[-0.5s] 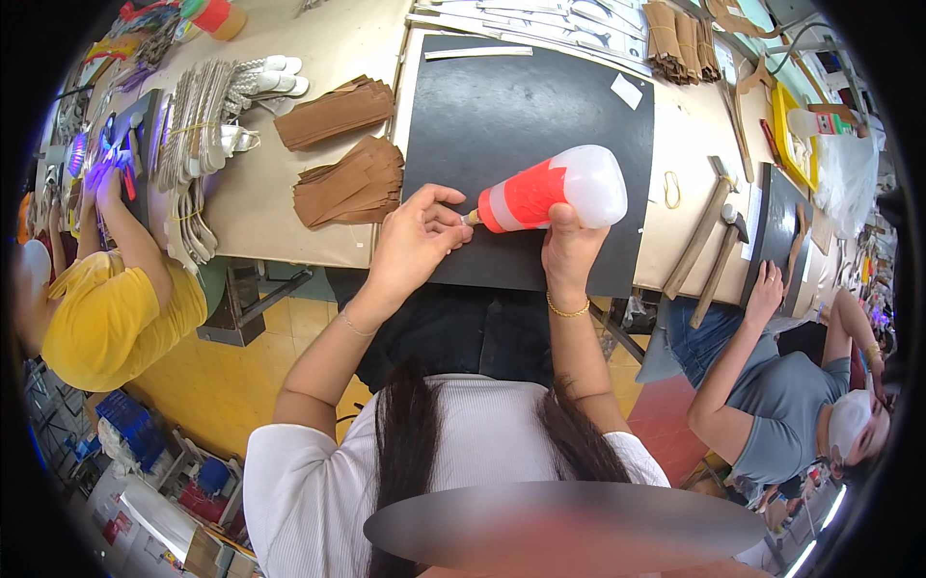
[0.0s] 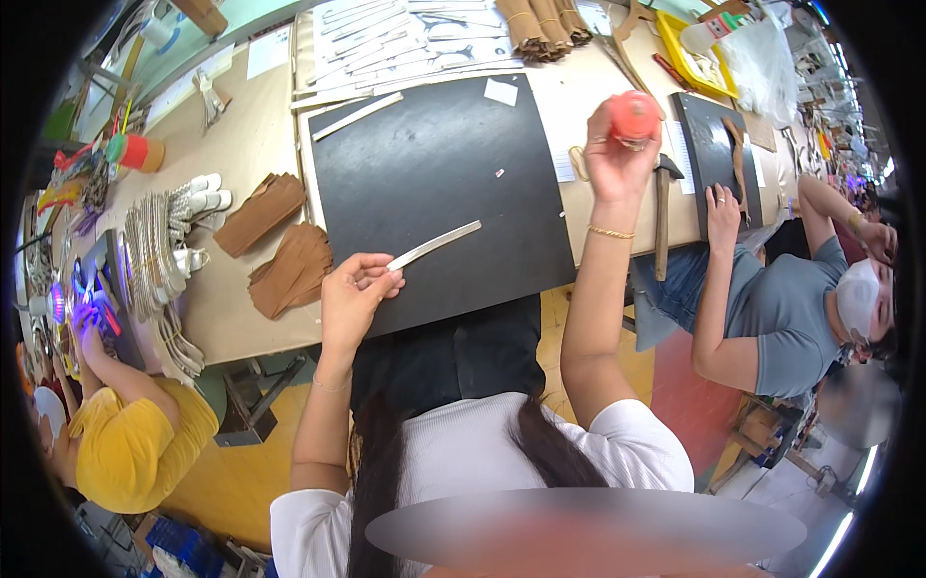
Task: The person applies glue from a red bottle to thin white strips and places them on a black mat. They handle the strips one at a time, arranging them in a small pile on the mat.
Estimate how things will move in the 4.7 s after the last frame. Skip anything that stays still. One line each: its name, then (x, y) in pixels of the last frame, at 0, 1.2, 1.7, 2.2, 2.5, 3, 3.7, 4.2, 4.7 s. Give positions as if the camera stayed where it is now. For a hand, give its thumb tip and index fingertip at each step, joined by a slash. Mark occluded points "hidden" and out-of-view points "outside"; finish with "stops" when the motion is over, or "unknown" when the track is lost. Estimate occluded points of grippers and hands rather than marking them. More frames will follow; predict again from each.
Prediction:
thin white strip: (434, 244) (391, 154) (380, 144) stops
brown leather piece: hidden hidden hidden hidden (290, 268) (277, 269) (421, 275) (424, 268) (415, 271)
thin white strip: hidden hidden hidden hidden hidden hidden (473, 172) (439, 281) (431, 281)
left hand: (393, 271)/(389, 260) (357, 183)/(335, 161) (284, 279)/(273, 276) (282, 291)/(268, 283) (281, 295)/(269, 292) (281, 290)/(269, 283) (397, 303)/(379, 273) (416, 335)/(400, 300) (414, 337)/(402, 301)
right hand: (660, 123)/(627, 98) (660, 156)/(627, 135) (536, 171)/(515, 168) (494, 157)/(489, 156) (471, 62)/(475, 61) (463, 35)/(468, 35) (497, 174)/(499, 169) (459, 274)/(459, 272) (450, 277)/(448, 273)

